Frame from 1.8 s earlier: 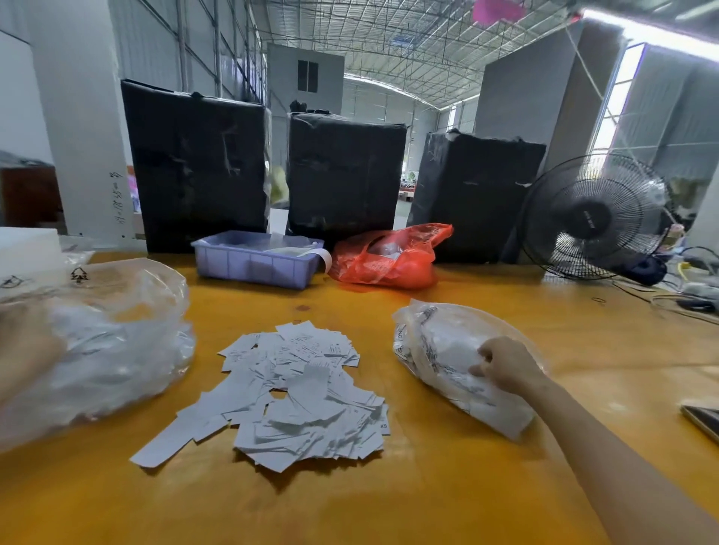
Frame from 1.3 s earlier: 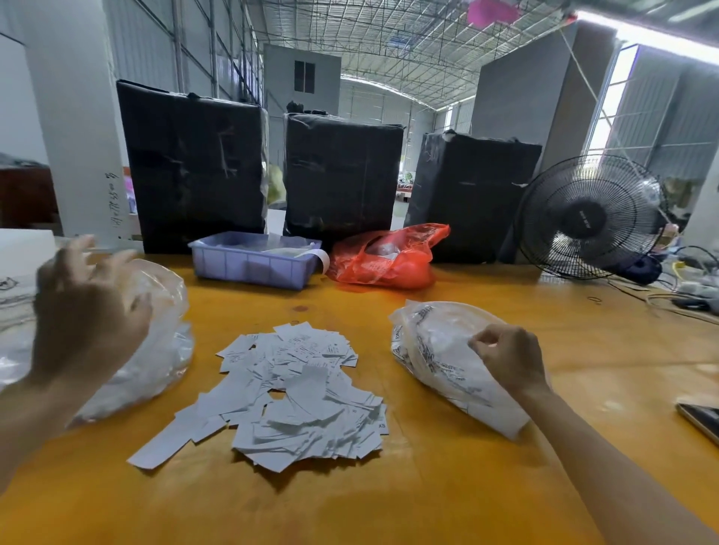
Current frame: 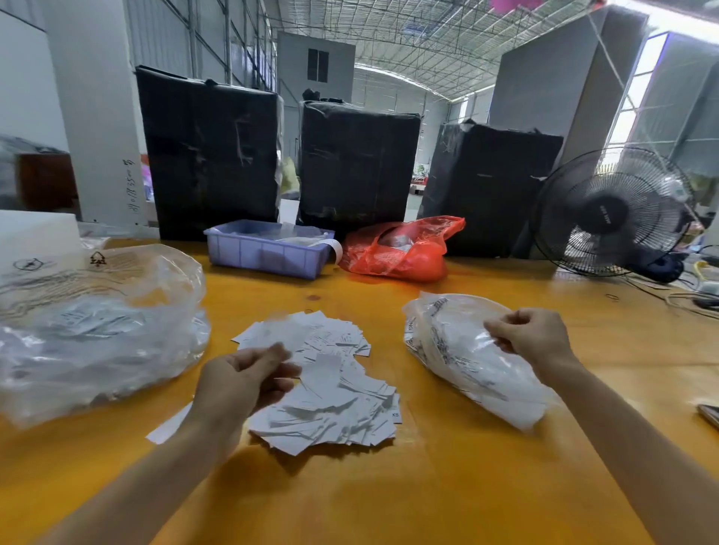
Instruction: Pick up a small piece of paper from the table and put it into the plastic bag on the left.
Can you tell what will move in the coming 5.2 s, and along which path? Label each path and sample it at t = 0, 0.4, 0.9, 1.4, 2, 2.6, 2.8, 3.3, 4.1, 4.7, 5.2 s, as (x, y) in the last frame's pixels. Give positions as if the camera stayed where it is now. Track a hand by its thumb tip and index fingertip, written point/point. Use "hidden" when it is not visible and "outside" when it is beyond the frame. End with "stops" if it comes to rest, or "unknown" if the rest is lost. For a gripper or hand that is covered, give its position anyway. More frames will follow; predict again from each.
small printed paper label: hidden hidden hidden hidden hidden hidden (312, 408) (318, 381) (321, 378) (327, 345) (320, 356)
small clear plastic sleeve: (263, 336) (154, 379) outside stops
small clear plastic sleeve: hidden hidden (267, 373) (277, 359) (277, 370) (277, 371) (277, 371) (258, 357) (263, 365) (286, 390) (291, 396)
left hand: (282, 345)/(291, 357) (240, 350)/(239, 347) (280, 353)/(278, 366) (266, 345)/(263, 344) (269, 352)/(267, 361) (269, 354)/(267, 363) (268, 354)/(266, 362) (249, 338)/(252, 348) (259, 348)/(257, 356) (297, 385)/(292, 381) (309, 391)/(309, 387)
right hand: (486, 328)/(494, 333) (491, 318)/(494, 314) (261, 366)/(269, 373) (316, 345)/(316, 348) (311, 405)/(345, 395) (303, 419)/(306, 396) (311, 395)/(308, 399) (306, 365)/(306, 362) (329, 364)/(324, 370) (319, 354)/(324, 327) (312, 362)/(316, 345)

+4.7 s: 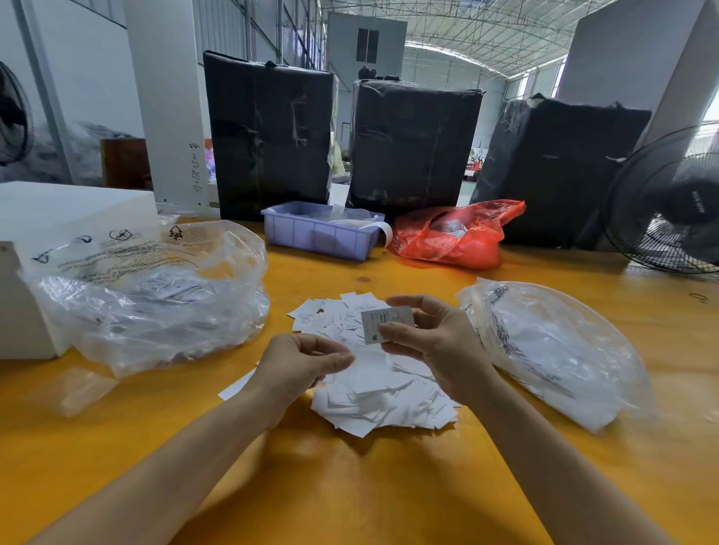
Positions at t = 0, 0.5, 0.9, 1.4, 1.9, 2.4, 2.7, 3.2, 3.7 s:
small printed paper label: (386, 324) (378, 334) (373, 348) (377, 334) (363, 351) (366, 365) (367, 366) (349, 359) (336, 366)
left hand: (353, 361)/(348, 357) (369, 367)/(367, 363) (356, 343)/(358, 356) (354, 362)/(351, 352) (354, 341)/(359, 352) (356, 345)/(359, 354) (365, 353)/(367, 364) (352, 335)/(358, 347) (341, 323)/(346, 332)
right hand: (379, 332)/(383, 306) (370, 339)/(375, 323) (367, 353)/(370, 339) (368, 338)/(376, 323) (364, 348)/(375, 343) (359, 376)/(370, 362) (357, 375)/(367, 367) (350, 350)/(357, 332) (330, 363)/(335, 337)

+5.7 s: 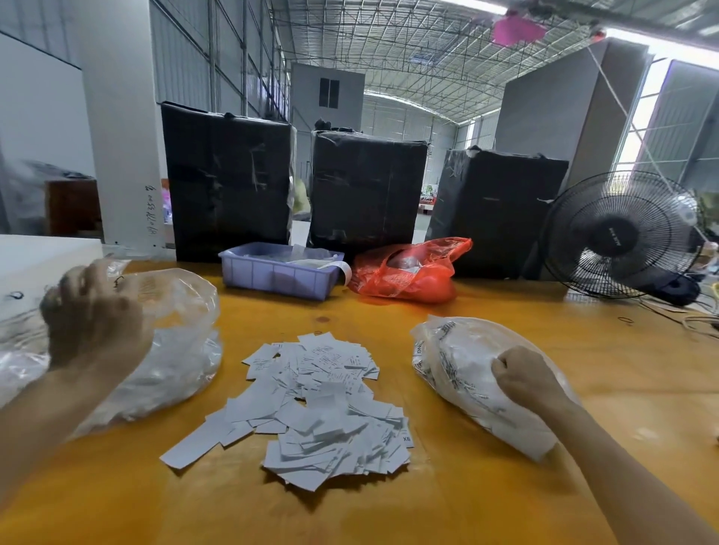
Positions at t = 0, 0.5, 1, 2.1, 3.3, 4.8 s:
small printed paper label: hidden hidden hidden hidden (341, 370) (349, 392)
small clear plastic sleeve: hidden (342, 400) (311, 399) (277, 386) (314, 417) (306, 428)
left hand: (125, 328)/(111, 302) (347, 389)/(347, 379) (321, 394)/(305, 392) (276, 369)/(271, 370) (328, 403)/(326, 405) (322, 406)/(331, 411)
right hand: (501, 359)/(514, 378) (327, 401)/(318, 418) (315, 378)/(304, 394) (335, 408)/(293, 393) (342, 378)/(341, 375) (342, 399)/(347, 402)

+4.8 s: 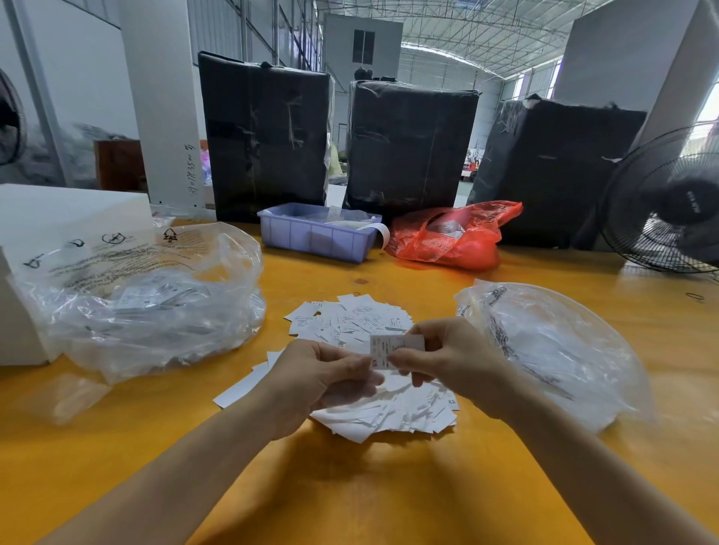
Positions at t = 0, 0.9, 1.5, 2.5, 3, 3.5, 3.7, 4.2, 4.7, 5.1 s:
small printed paper label: (397, 351) (399, 353) (397, 357) (401, 346) (395, 347) (397, 374) (389, 384) (373, 354) (361, 360) (350, 356)
small clear plastic sleeve: (354, 382) (355, 385) (357, 388) (354, 385) (354, 391) (357, 386) (365, 390) (368, 358) (358, 363) (349, 356)
left hand: (370, 362)/(378, 367) (375, 365)/(384, 372) (379, 367)/(387, 378) (372, 366)/(378, 373) (376, 367)/(385, 382) (374, 360)/(384, 367) (384, 375)/(390, 378) (376, 329)/(385, 336) (374, 323)/(371, 341) (357, 344)/(351, 348)
right hand: (389, 357)/(394, 360) (394, 361)/(400, 365) (388, 369)/(396, 370) (401, 348)/(408, 347) (394, 350)/(405, 349) (394, 392)/(399, 384) (385, 401)/(391, 389) (385, 331)/(382, 323) (373, 337)/(375, 329) (361, 334)/(365, 335)

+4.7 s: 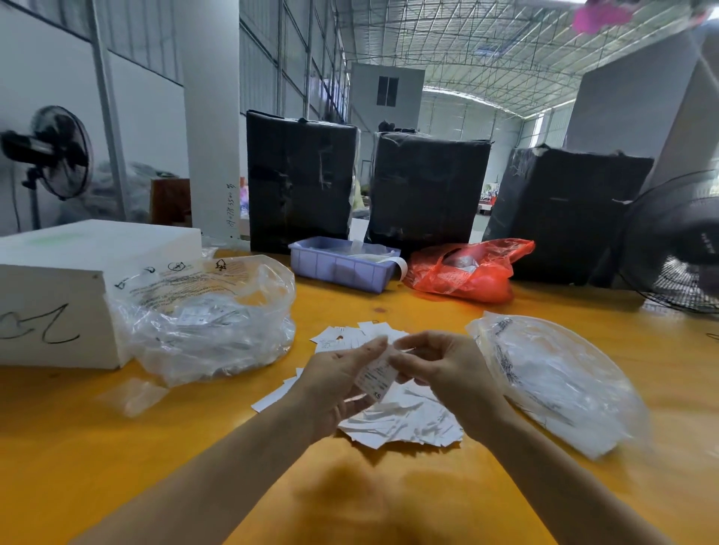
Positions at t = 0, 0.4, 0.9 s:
left hand: (390, 343)/(387, 359) (376, 360)/(370, 364) (219, 272)/(206, 276)
right hand: (389, 355)/(391, 349) (379, 353)/(383, 354) (402, 362)/(402, 364)

